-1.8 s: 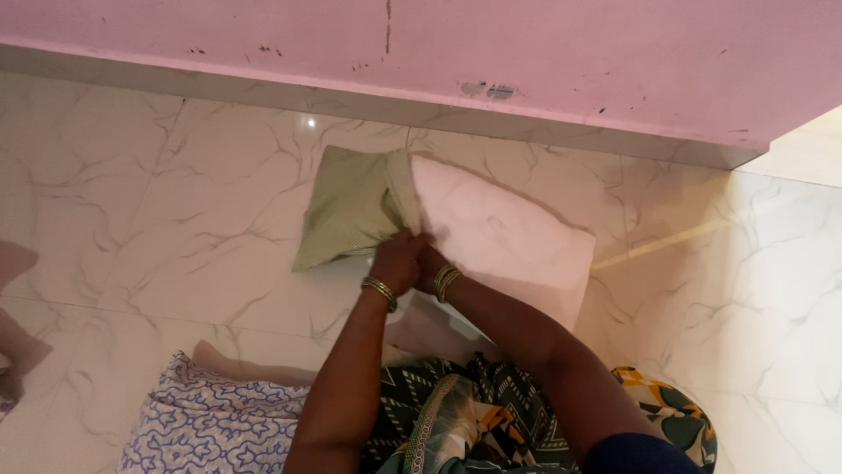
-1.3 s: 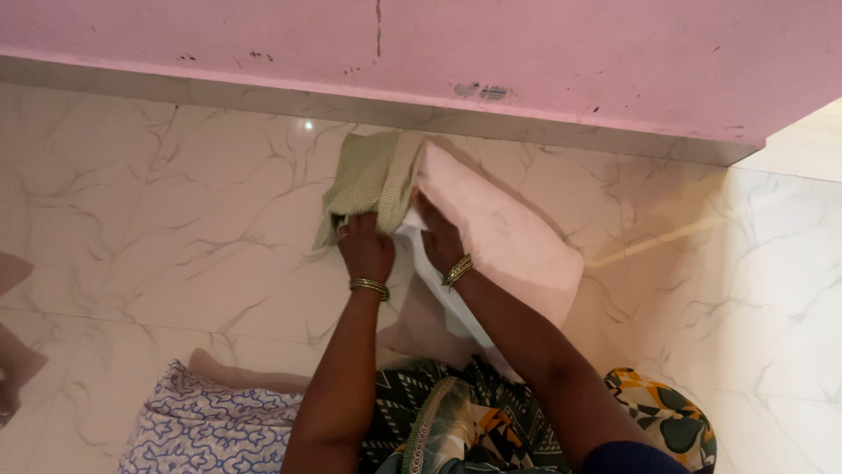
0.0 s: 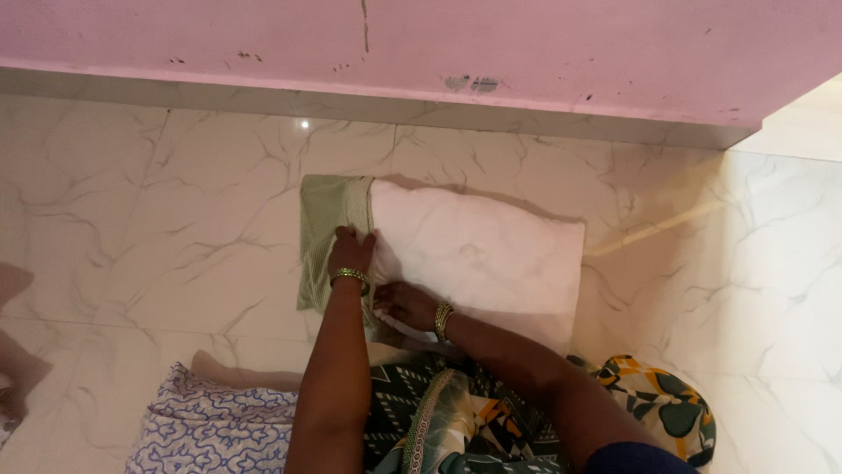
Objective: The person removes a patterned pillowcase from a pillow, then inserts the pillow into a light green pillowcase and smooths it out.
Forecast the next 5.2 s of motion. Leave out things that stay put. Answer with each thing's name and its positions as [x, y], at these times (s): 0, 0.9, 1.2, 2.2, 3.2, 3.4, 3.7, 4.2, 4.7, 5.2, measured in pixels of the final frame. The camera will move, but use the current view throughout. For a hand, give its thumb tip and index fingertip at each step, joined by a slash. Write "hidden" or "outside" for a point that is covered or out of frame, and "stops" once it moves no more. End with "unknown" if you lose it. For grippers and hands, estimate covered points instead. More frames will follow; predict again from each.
white pillow: [471, 263] [484, 287] [477, 295] [535, 270] [567, 256] [563, 253] [555, 247] [542, 248] [540, 249] [493, 287]
light green pillowcase: [334, 230] [344, 262] [345, 263] [393, 209] [439, 199] [437, 195] [436, 177] [444, 173] [444, 171] [409, 189]
left hand: [371, 230]/[345, 229] [407, 251]/[401, 246] [413, 255]/[406, 248] [439, 275]/[442, 259] [358, 229]/[348, 241] [438, 272]/[432, 256] [427, 270]/[420, 247] [429, 251]/[426, 235] [433, 232]/[422, 214] [404, 225]/[403, 215]
right hand: [388, 311]/[374, 307] [426, 252]/[427, 222] [433, 243]/[436, 207] [418, 279]/[416, 251] [489, 178]/[493, 163] [485, 178]/[497, 166] [488, 180]/[503, 167] [467, 259]/[468, 225] [485, 215]/[487, 192] [461, 263]/[453, 243]

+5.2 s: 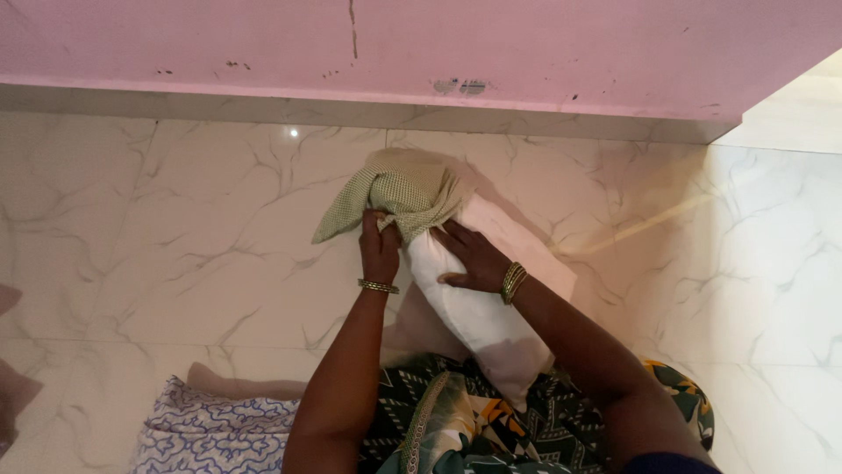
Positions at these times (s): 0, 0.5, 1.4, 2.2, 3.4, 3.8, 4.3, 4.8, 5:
white pillow: [484, 287] [492, 275] [496, 276] [510, 290] [492, 306] [515, 281] [530, 259] [534, 253] [519, 254]
light green pillowcase: [397, 194] [381, 212] [393, 207] [431, 208] [392, 236] [411, 200] [410, 214] [421, 244] [398, 226]
left hand: [394, 229]/[393, 220] [419, 243]/[417, 232] [439, 257]/[443, 249] [439, 281]/[416, 260] [441, 285]/[436, 289] [439, 268]/[437, 263] [429, 241]/[422, 232] [481, 288]/[479, 286] [450, 259]/[441, 242]
right hand: [452, 264]/[443, 245] [429, 268]/[421, 256] [414, 277]/[411, 262] [450, 255]/[447, 248] [482, 237]/[502, 208] [491, 221]/[498, 201] [475, 291]/[464, 255] [463, 282]/[465, 268] [450, 289]/[452, 283]

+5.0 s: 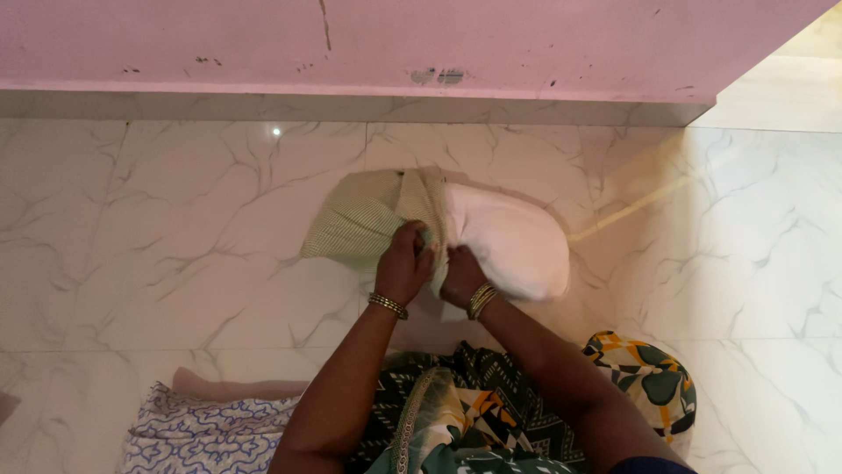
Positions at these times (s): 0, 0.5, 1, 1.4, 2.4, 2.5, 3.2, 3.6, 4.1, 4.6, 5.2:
white pillow: [500, 241] [502, 255] [511, 266] [505, 275] [495, 253] [497, 253] [511, 255] [498, 261] [468, 288] [463, 269] [501, 258]
light green pillowcase: [378, 217] [391, 211] [393, 213] [385, 230] [408, 177] [405, 179] [412, 244] [405, 254] [369, 237] [364, 184] [408, 199]
left hand: [431, 248]/[421, 232] [444, 272]/[448, 269] [467, 287]/[460, 275] [454, 329]/[450, 327] [392, 262]/[373, 257] [390, 269]/[378, 262] [516, 378]/[512, 372] [517, 395]/[513, 388] [443, 300]/[419, 286] [440, 299]/[433, 292] [430, 246]/[410, 229]
right hand: [434, 279]/[436, 273] [417, 271]/[433, 268] [409, 316]/[399, 305] [527, 266]/[547, 236] [500, 319]/[487, 290] [500, 322]/[487, 292] [473, 297]/[472, 271] [456, 327]/[446, 302] [492, 275]/[494, 257] [492, 302]/[486, 276] [497, 307]/[477, 289]

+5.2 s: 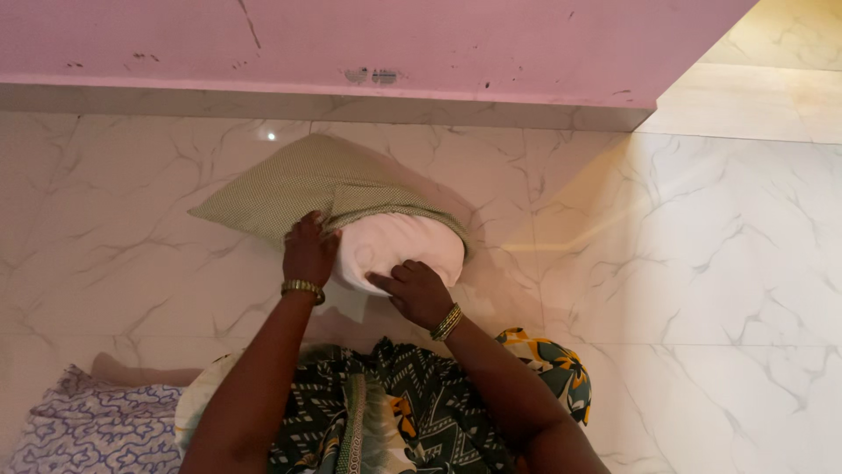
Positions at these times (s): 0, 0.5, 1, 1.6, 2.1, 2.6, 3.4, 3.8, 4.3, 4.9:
white pillow: [397, 248] [446, 253] [423, 275] [401, 296] [401, 288] [404, 293] [384, 293] [377, 279] [382, 285] [390, 272]
light green pillowcase: [316, 188] [327, 190] [348, 257] [352, 214] [346, 209] [346, 220] stops
left hand: [337, 234]/[319, 217] [393, 255]/[396, 242] [534, 361]/[543, 349] [379, 317]/[380, 287] [364, 304]/[377, 275] [376, 343]/[376, 323] [323, 304]/[313, 292] [298, 285]/[295, 279] [325, 314]/[325, 293] [319, 287]/[306, 283]
right hand: [392, 295]/[369, 275] [403, 283]/[393, 264] [423, 273]/[422, 257] [437, 266]/[438, 256] [443, 276]/[448, 271] [431, 315]/[428, 304] [449, 265]/[450, 248] [449, 259]/[449, 252] [450, 263]/[444, 263] [433, 274]/[438, 268]

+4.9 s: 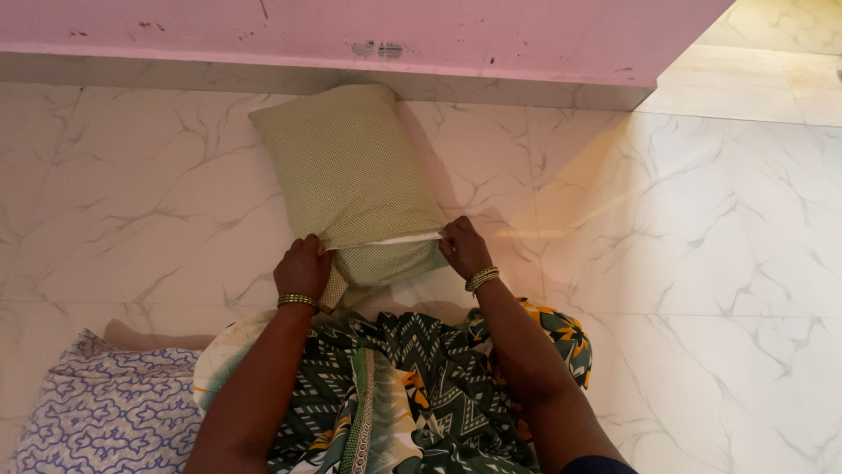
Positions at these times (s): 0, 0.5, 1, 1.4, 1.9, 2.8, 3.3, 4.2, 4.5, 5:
light green pillowcase: [355, 188] [357, 191] [354, 190] [353, 185] [366, 197] [368, 202] [370, 194] [371, 181] [372, 182] [386, 221]
left hand: [332, 253]/[318, 249] [335, 258]/[325, 252] [320, 256]/[308, 244] [315, 261]/[308, 257] [353, 278]/[352, 266] [380, 311]/[383, 300] [404, 319]/[412, 303] [358, 278]/[360, 228] [360, 281]/[361, 230] [366, 270]/[354, 223]
right hand: [443, 242]/[447, 237] [447, 231]/[454, 231] [445, 235]/[453, 222] [453, 237]/[462, 232] [493, 217]/[495, 215] [498, 212]/[499, 218] [476, 218]/[475, 219] [411, 285]/[407, 240] [418, 281]/[408, 241] [476, 268]/[447, 244]

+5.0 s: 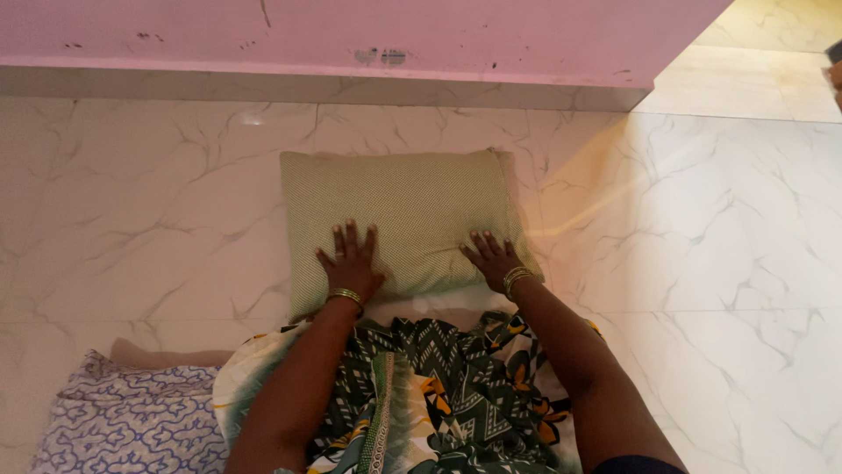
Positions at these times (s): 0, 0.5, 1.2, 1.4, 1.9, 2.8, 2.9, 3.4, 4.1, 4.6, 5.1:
left hand: [384, 275]/[370, 229] [396, 287]/[382, 241] [376, 194]/[351, 163] [378, 196]/[355, 168] [307, 171]/[284, 172] [283, 152]/[280, 153] [280, 155]/[278, 160] [304, 214]/[286, 229] [293, 253]/[284, 266] [283, 268]/[278, 272] [272, 232]/[269, 247]
right hand: [492, 267]/[461, 245] [445, 232]/[459, 196] [438, 230]/[454, 202] [439, 230]/[454, 202] [438, 231]/[454, 204] [438, 233]/[452, 205] [438, 232]/[453, 205] [435, 228]/[450, 201] [436, 216]/[455, 191] [436, 217]/[452, 193] [562, 230]/[560, 232]

